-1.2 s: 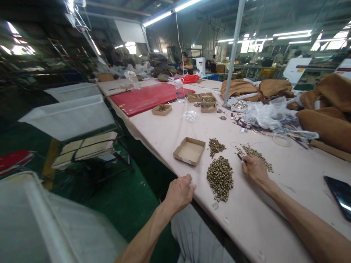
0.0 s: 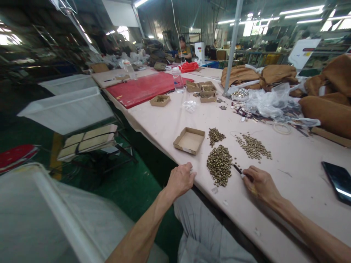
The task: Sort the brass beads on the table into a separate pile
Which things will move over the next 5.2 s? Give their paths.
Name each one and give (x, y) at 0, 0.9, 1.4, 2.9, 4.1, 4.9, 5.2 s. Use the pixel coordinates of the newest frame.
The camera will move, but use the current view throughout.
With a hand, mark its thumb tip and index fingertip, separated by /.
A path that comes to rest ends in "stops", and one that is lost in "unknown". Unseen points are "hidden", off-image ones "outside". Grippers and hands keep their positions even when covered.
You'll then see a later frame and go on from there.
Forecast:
thin black tool with yellow handle: (240, 172) (241, 169) (241, 168) (239, 164) (239, 163) (237, 162) (236, 158)
right hand: (245, 179)/(243, 177) (248, 175)/(245, 175) (249, 174)/(245, 173) (245, 170)/(242, 169) (243, 168)/(241, 168) (245, 165)/(241, 164) (244, 163)/(240, 162)

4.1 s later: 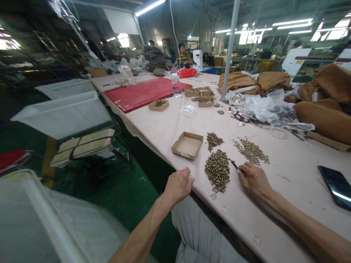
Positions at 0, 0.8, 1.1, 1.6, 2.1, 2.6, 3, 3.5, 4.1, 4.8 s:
thin black tool with yellow handle: (237, 168) (236, 167) (235, 163) (234, 162) (231, 160) (231, 159) (233, 159) (241, 154) (230, 159) (229, 157)
right hand: (242, 173)/(240, 173) (244, 170)/(240, 170) (243, 169)/(239, 167) (241, 168)/(237, 167) (237, 165)/(234, 164) (236, 163)/(235, 162) (238, 163)/(236, 162) (244, 158)/(241, 156) (234, 162)/(232, 162) (233, 160)/(231, 160)

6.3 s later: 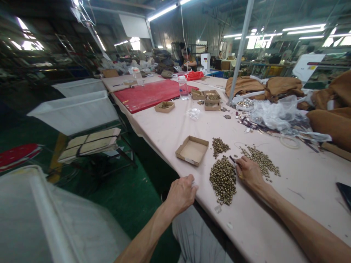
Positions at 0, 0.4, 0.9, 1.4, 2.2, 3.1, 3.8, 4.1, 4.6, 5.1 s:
thin black tool with yellow handle: (235, 161) (233, 160) (234, 161) (229, 161) (229, 158) (243, 168) (241, 177) (242, 176) (241, 169) (237, 166)
right hand: (239, 165)/(237, 166) (238, 164)/(236, 163) (240, 164)/(237, 162) (234, 163)/(232, 164) (233, 161)/(231, 161) (250, 173)/(247, 171) (248, 183)/(245, 181) (248, 181)/(245, 180) (246, 175)/(244, 174) (242, 170)/(239, 168)

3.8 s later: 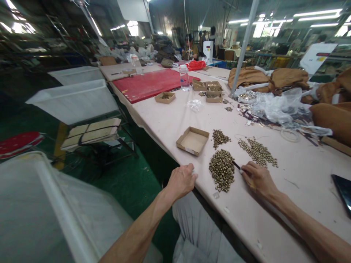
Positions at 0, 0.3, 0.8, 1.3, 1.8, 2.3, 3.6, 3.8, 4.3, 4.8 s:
thin black tool with yellow handle: (239, 167) (239, 166) (239, 160) (235, 157) (233, 154) (232, 153) (230, 152) (231, 149) (232, 145) (242, 149)
right hand: (245, 173)/(242, 171) (245, 170)/(242, 170) (244, 165)/(241, 165) (240, 161)/(237, 159) (237, 157)/(234, 156) (238, 156)/(234, 156) (236, 154)/(233, 155) (234, 151)/(233, 153) (235, 148)/(235, 150) (245, 152)/(244, 152)

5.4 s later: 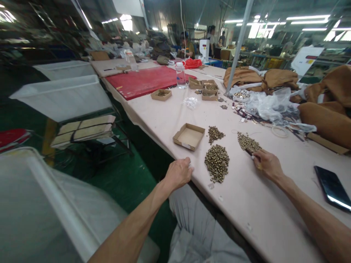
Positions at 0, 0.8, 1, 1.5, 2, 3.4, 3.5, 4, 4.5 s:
thin black tool with yellow handle: (251, 155) (235, 177) (235, 171) (238, 173) (235, 167) (241, 161) (240, 157) (239, 146) (231, 156)
right hand: (255, 159)/(252, 157) (241, 182)/(238, 179) (242, 179)/(238, 176) (245, 178)/(241, 175) (240, 171)/(237, 169) (249, 166)/(244, 164) (247, 160)/(244, 159) (242, 150)/(240, 150) (237, 160)/(234, 160)

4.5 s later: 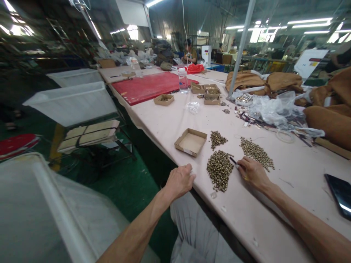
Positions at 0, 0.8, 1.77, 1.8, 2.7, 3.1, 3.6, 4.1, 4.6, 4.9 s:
thin black tool with yellow handle: (235, 162) (233, 158) (238, 162) (237, 163) (245, 156) (245, 168) (233, 203) (237, 198) (244, 192) (278, 203)
right hand: (241, 167)/(238, 167) (237, 163)/(235, 162) (243, 167)/(241, 165) (243, 167)/(241, 166) (250, 159)/(248, 159) (251, 174)/(248, 172) (243, 212)/(237, 206) (243, 206)/(238, 201) (252, 201)/(247, 196) (281, 211)/(277, 203)

